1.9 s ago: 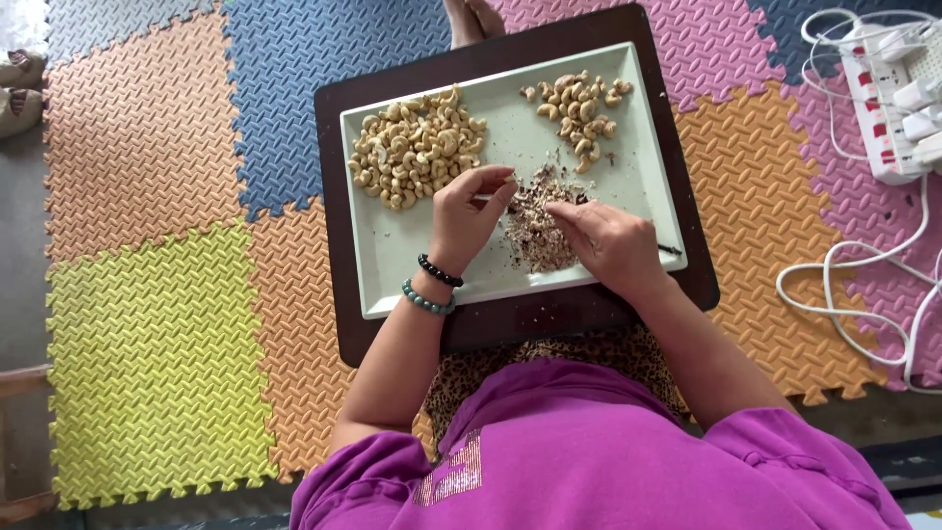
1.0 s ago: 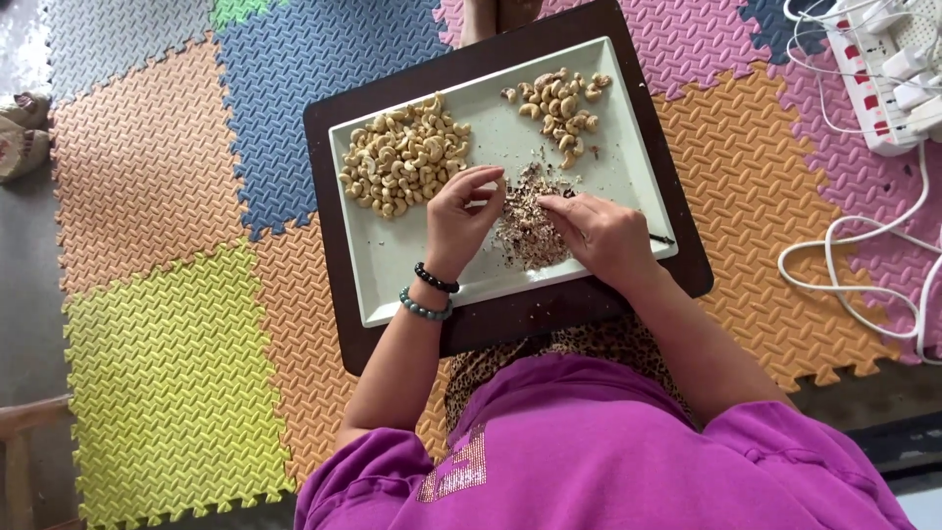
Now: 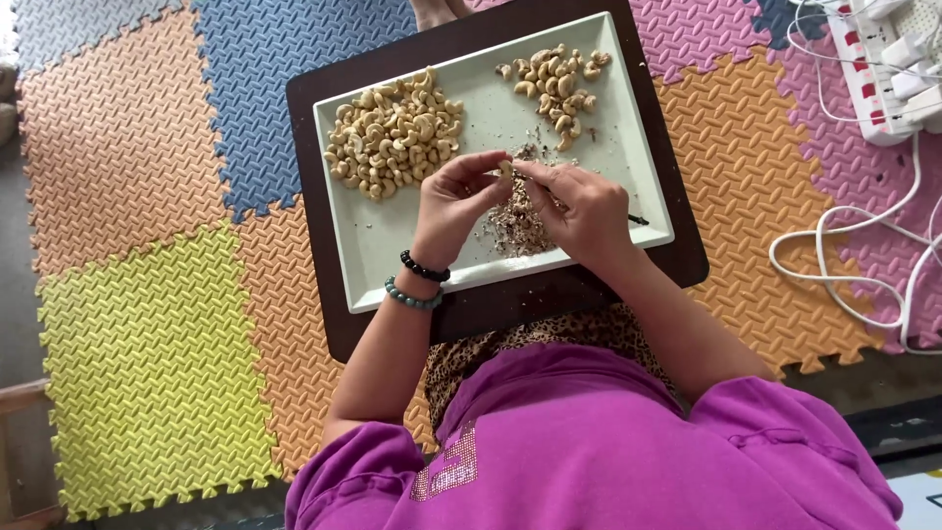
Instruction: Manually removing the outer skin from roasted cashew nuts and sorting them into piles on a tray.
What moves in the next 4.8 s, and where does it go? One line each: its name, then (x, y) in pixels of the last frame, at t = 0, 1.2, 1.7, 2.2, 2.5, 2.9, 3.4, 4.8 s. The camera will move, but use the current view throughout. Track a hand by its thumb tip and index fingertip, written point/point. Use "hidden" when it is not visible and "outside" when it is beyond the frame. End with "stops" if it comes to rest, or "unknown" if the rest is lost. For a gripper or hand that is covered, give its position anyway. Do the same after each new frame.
left hand: (507, 185)/(498, 156) (517, 192)/(512, 163) (505, 179)/(513, 158) (517, 187)/(517, 161) (523, 185)/(519, 161) (522, 186)/(517, 163) (523, 189)/(516, 166) (500, 172)/(510, 152)

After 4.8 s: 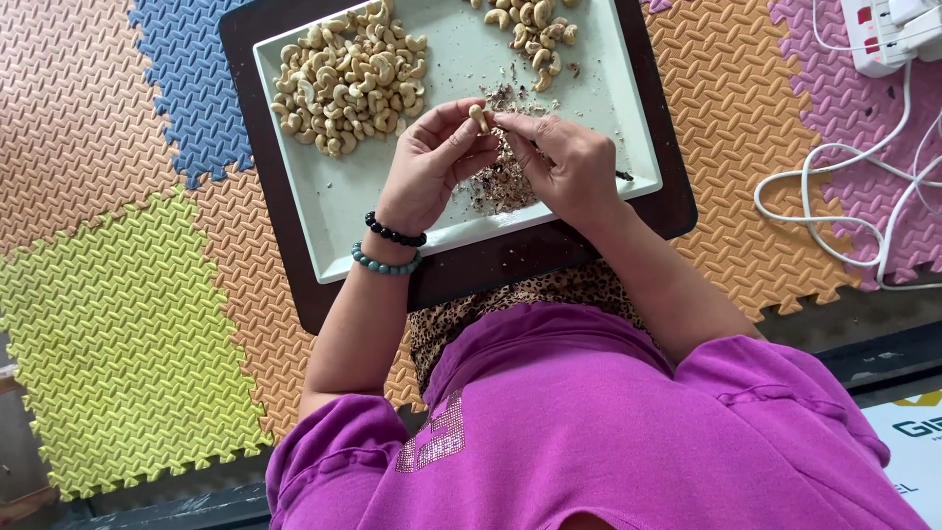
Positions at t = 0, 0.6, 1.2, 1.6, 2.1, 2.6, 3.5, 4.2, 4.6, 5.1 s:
left hand: (469, 126)/(479, 103) (441, 29)/(453, 23) (479, 50)/(480, 41) (508, 125)/(494, 107) (509, 135)/(491, 119) (499, 131)/(487, 116) (477, 123)/(490, 93) (481, 125)/(488, 106) stops
right hand: (510, 140)/(498, 114) (503, 151)/(493, 137) (522, 122)/(513, 106) (518, 127)/(508, 107) (512, 126)/(502, 114) (510, 132)/(499, 117) (511, 134)/(503, 109) (511, 130)/(497, 119) (503, 132)/(493, 111) (505, 135)/(495, 123)

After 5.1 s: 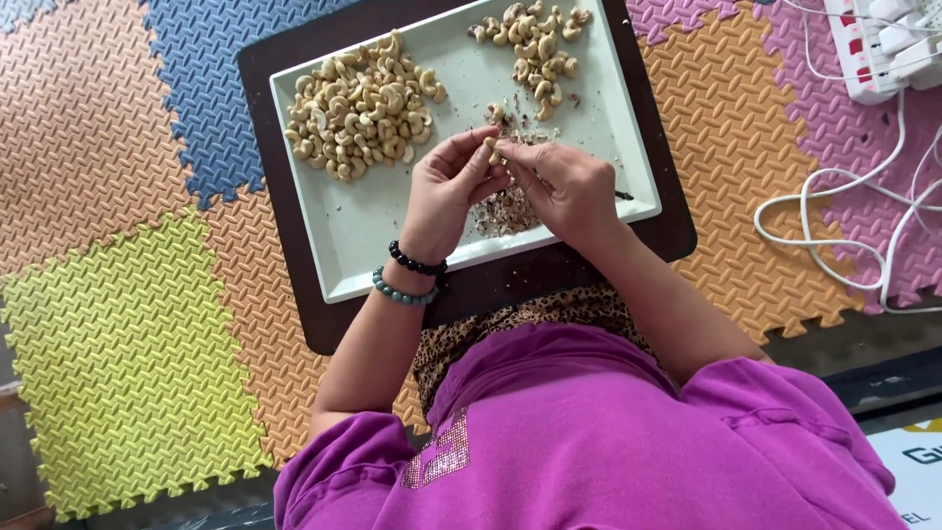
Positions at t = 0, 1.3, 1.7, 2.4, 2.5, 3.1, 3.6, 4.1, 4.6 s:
cashew nut: (495, 112) (495, 112) (495, 112) (495, 112) (495, 112) (500, 127) (503, 148) (505, 153) (503, 158)
left hand: (485, 146)/(491, 132) (490, 154)/(496, 138) (489, 151)/(497, 135) (415, 121)/(413, 109) (406, 121)/(399, 96) (501, 139)/(498, 113) (493, 156)/(500, 136) (496, 159)/(502, 141) (498, 164)/(502, 147)
right hand: (511, 158)/(502, 147) (516, 156)/(505, 144) (514, 158)/(504, 147) (533, 145)/(524, 134) (537, 144)/(528, 133) (535, 154)/(528, 141) (516, 168)/(511, 157) (519, 173)/(514, 166) (518, 172)/(512, 168)

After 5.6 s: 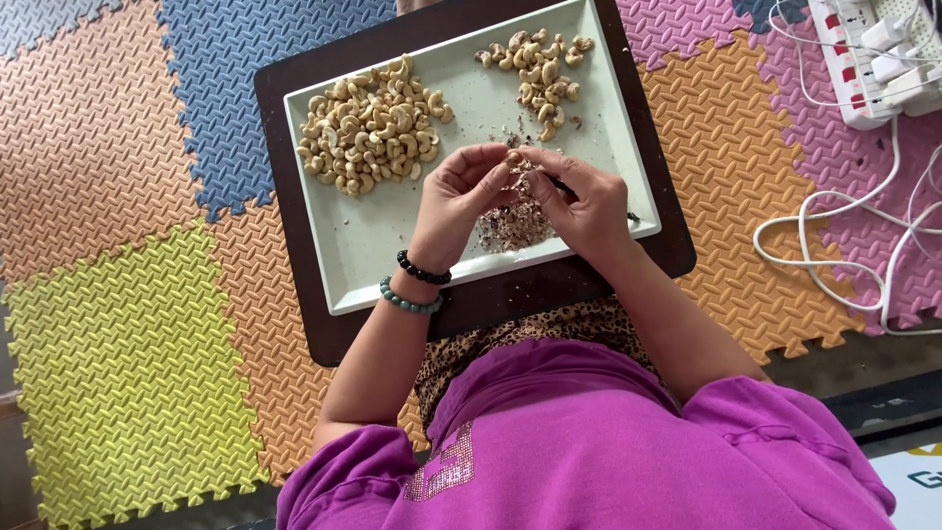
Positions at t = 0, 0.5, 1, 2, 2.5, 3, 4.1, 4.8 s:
small black-handled knife: (577, 188) (577, 189) (575, 186) (582, 179) (605, 176) (603, 175) (566, 180) (565, 177)
left hand: (505, 168)/(503, 151) (515, 174)/(506, 146) (506, 165)/(507, 144) (500, 154)/(511, 145) (473, 92)/(480, 91) (512, 90)/(511, 69) (493, 159)/(497, 147) (491, 159)/(495, 145)
right hand: (528, 171)/(521, 150) (522, 167)/(517, 145) (523, 164)/(517, 141) (532, 164)/(522, 144) (559, 151)/(556, 135) (559, 153)/(555, 130) (518, 161)/(509, 148) (514, 158)/(506, 141)

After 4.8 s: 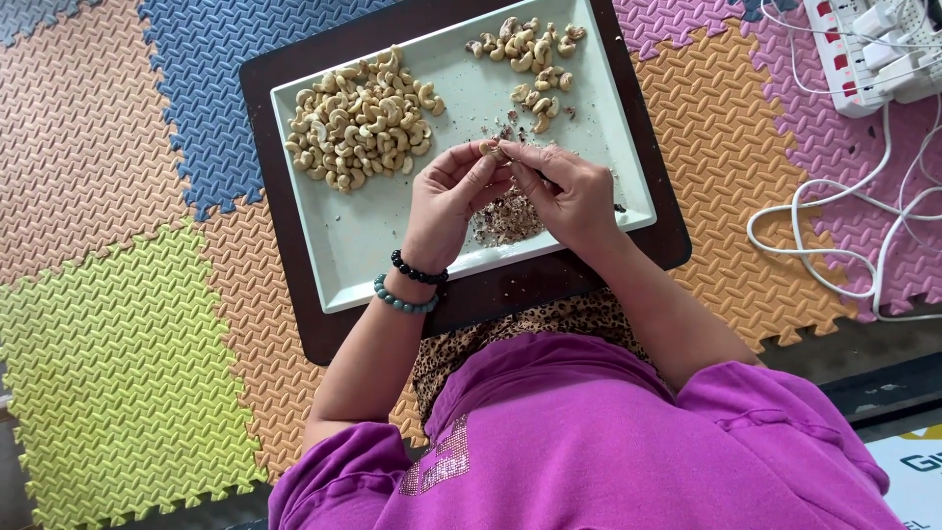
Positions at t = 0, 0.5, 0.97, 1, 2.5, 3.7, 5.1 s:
cashew nut: (490, 149) (493, 157) stops
left hand: (487, 161)/(491, 147) (494, 168)/(494, 155) (498, 173)/(499, 162) (494, 169)/(495, 158) (504, 178)/(495, 161) (501, 182)/(494, 149) (508, 178)/(494, 146)
right hand: (510, 161)/(501, 143) (514, 164)/(506, 156) (523, 160)/(513, 144) (520, 165)/(509, 146) (513, 168)/(507, 160) (514, 176)/(505, 162) (522, 168)/(511, 155)

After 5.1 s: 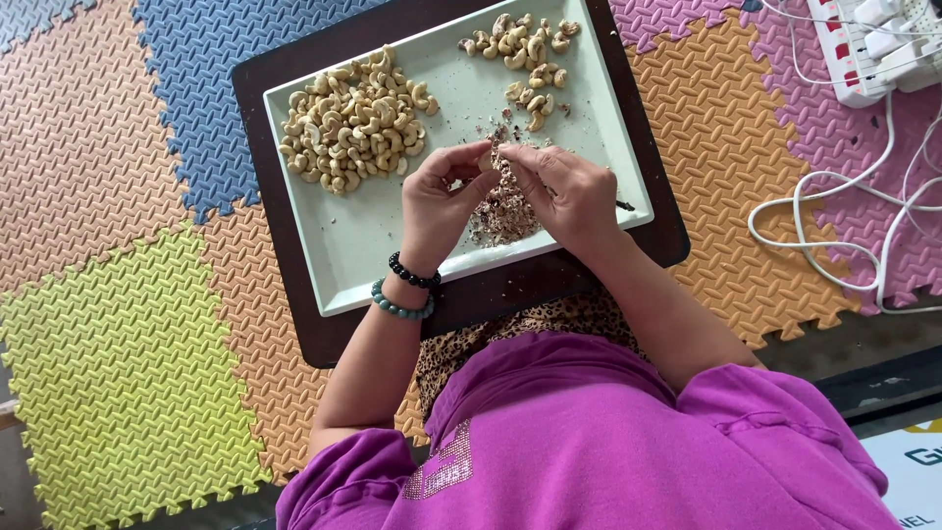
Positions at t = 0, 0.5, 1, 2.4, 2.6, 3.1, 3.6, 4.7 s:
left hand: (499, 175)/(485, 143) (400, 133)/(391, 113) (416, 135)/(423, 116) (502, 103)/(512, 105) (496, 101)/(503, 109) (494, 149)/(495, 129) (496, 158)/(496, 135) (487, 155)/(491, 138)
right hand: (513, 166)/(501, 153) (507, 180)/(497, 160) (511, 172)/(501, 155) (502, 174)/(497, 164) (509, 169)/(500, 158) (514, 156)/(510, 131) (514, 159)/(511, 131) (520, 161)/(505, 145)

